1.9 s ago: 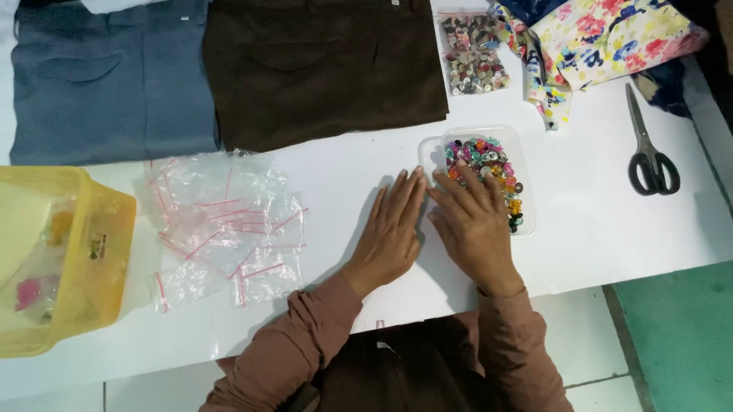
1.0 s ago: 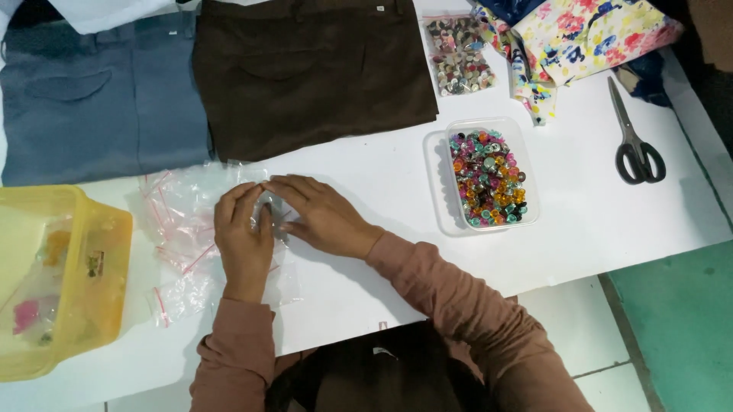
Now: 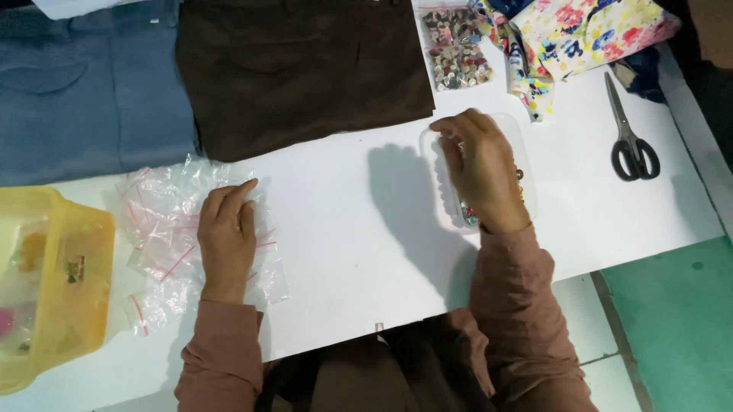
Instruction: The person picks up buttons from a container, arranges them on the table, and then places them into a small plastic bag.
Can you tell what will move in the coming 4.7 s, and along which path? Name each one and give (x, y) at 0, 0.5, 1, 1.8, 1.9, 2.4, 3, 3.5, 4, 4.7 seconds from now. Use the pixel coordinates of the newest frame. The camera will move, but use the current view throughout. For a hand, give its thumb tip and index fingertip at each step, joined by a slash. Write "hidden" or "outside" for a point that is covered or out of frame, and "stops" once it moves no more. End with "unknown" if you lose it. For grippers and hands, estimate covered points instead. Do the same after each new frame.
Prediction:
bunch of silver buttons: hidden hidden hidden hidden hidden hidden (495, 147) hidden hidden (483, 160)
left hand: (245, 200)/(253, 182) (240, 199)/(248, 181) (288, 194)/(281, 176) (465, 166)/(480, 152) (466, 167)/(478, 155) (486, 156)/(484, 149) (488, 152)/(497, 138) (483, 138)/(488, 125) (481, 190)/(483, 178) (483, 148)/(492, 141)
right hand: (446, 139)/(433, 127) (493, 158)/(483, 149) (475, 186)/(470, 166) (516, 190)/(505, 170) (515, 192)/(506, 175) (518, 147)/(503, 136) (518, 153)/(507, 143) (488, 149)/(482, 139) (507, 175)/(499, 160) (516, 165)/(504, 149)

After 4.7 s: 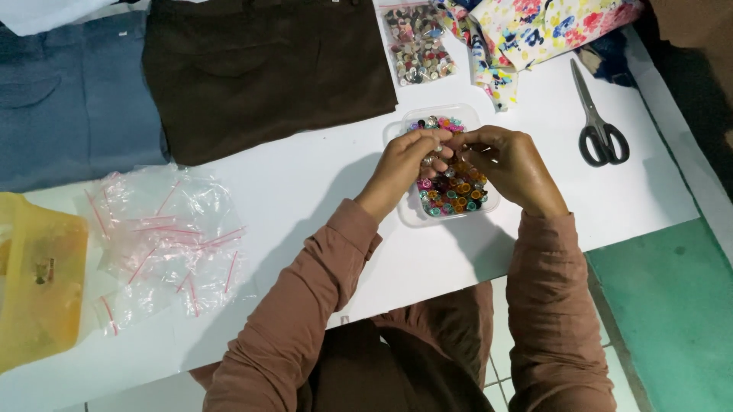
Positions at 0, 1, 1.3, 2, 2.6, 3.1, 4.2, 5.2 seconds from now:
bunch of silver buttons: (435, 153) hidden hidden (355, 183) (287, 192) (289, 192) (300, 191) (300, 191)
left hand: (434, 141)/(446, 134) (433, 156)/(434, 158) (444, 159)/(444, 156) (326, 162)/(345, 169) (251, 169)/(279, 170) (277, 174)/(295, 169) (439, 146)/(438, 154) (372, 165)/(368, 166)
right hand: (464, 157)/(452, 142) (449, 173)/(443, 162) (455, 161)/(455, 148) (354, 189)/(346, 174) (305, 199)/(285, 168) (303, 193)/(299, 173) (447, 179)/(450, 173) (419, 170)/(422, 166)

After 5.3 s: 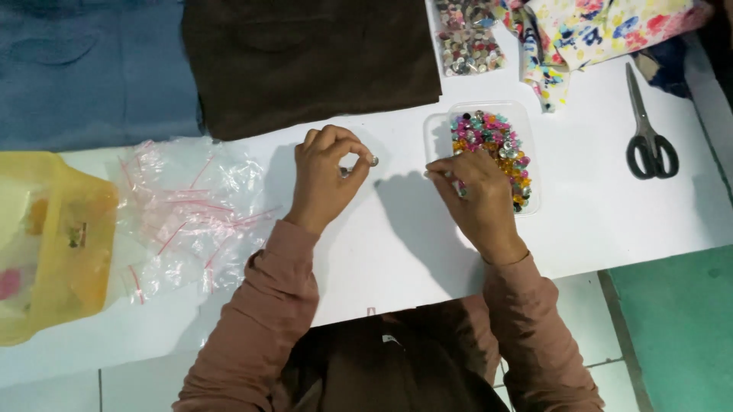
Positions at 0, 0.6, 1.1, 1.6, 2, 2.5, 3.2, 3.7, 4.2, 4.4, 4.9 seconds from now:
bunch of silver buttons: (345, 172) (335, 175) (332, 172) (334, 173) (336, 175) (341, 172) (333, 172) (328, 173) (335, 174) stops
left hand: (367, 160)/(365, 164) (318, 167)/(324, 165) (328, 181)/(327, 172) (329, 182)/(326, 173) (349, 185)/(332, 177) (336, 172)/(331, 177) (317, 170)/(317, 163) (331, 184)/(327, 161) (337, 184)/(335, 167) stops
right hand: (429, 174)/(429, 170) (350, 162)/(348, 162) (342, 168)/(344, 166) (346, 161)/(341, 155) (343, 162)/(341, 164) (341, 155)/(336, 155) (356, 160)/(336, 153) (349, 176)/(338, 159) (353, 176)/(347, 163) (352, 173)/(346, 162) (360, 165)/(352, 156)

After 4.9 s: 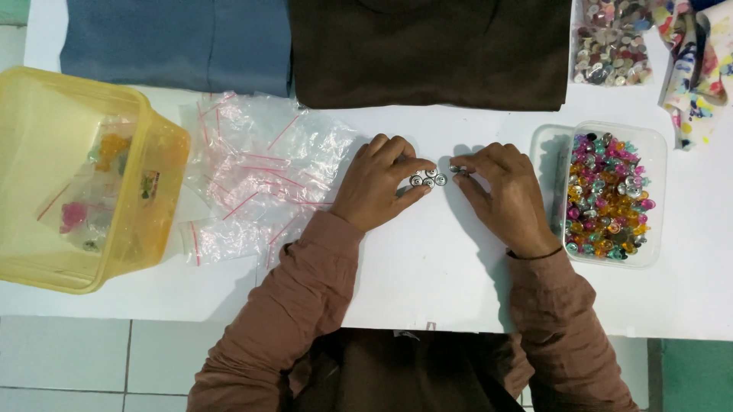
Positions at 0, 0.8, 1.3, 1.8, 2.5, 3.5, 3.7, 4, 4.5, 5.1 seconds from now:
left hand: (427, 185)/(430, 168) (427, 186)/(430, 167) (427, 184)/(432, 162) (425, 184)/(433, 159) (422, 185)/(436, 150) (424, 185)/(439, 149) (422, 185)/(437, 151) (416, 182)/(437, 150) (421, 185)/(441, 152) (422, 181)/(427, 168)
right hand: (459, 172)/(454, 160) (462, 170)/(459, 167) (446, 182)/(443, 176) (454, 176)/(448, 170) (444, 187)/(433, 178) (444, 189)/(440, 163) (443, 190)/(438, 166) (444, 189)/(438, 167) (440, 189)/(435, 169) (449, 175)/(443, 169)

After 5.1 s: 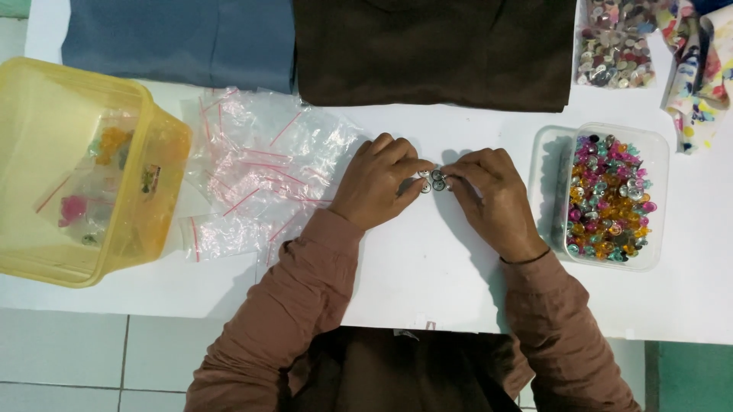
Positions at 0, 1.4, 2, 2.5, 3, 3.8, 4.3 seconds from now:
small clear zip bag: hidden hidden (337, 198) (332, 204) (322, 209) (407, 181) (410, 167)
left hand: (424, 180)/(429, 167) (431, 191)/(440, 157) (325, 222)/(302, 141) (307, 204)/(286, 140) (308, 195)/(324, 167) (398, 194)/(388, 128) (421, 170)/(419, 170)
right hand: (452, 175)/(446, 168) (446, 185)/(442, 172) (338, 200)/(314, 159) (312, 227)/(318, 190) (313, 222)/(313, 205) (416, 170)/(410, 160) (431, 171)/(439, 153)

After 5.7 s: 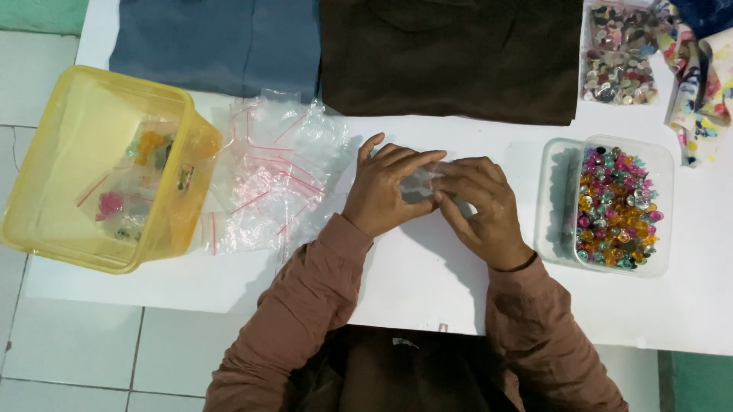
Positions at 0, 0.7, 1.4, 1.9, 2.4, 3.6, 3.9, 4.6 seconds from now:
small clear zip bag: (420, 183) (416, 177) (425, 184) (426, 185) (413, 174) (423, 180) (427, 182) (434, 188)
right hand: (435, 188)/(432, 185) (457, 187)/(452, 175) (465, 192)/(457, 188) (448, 189)/(440, 183) (442, 205)/(435, 180) (464, 194)/(457, 165) (467, 219)/(454, 205) (474, 182)/(470, 173)

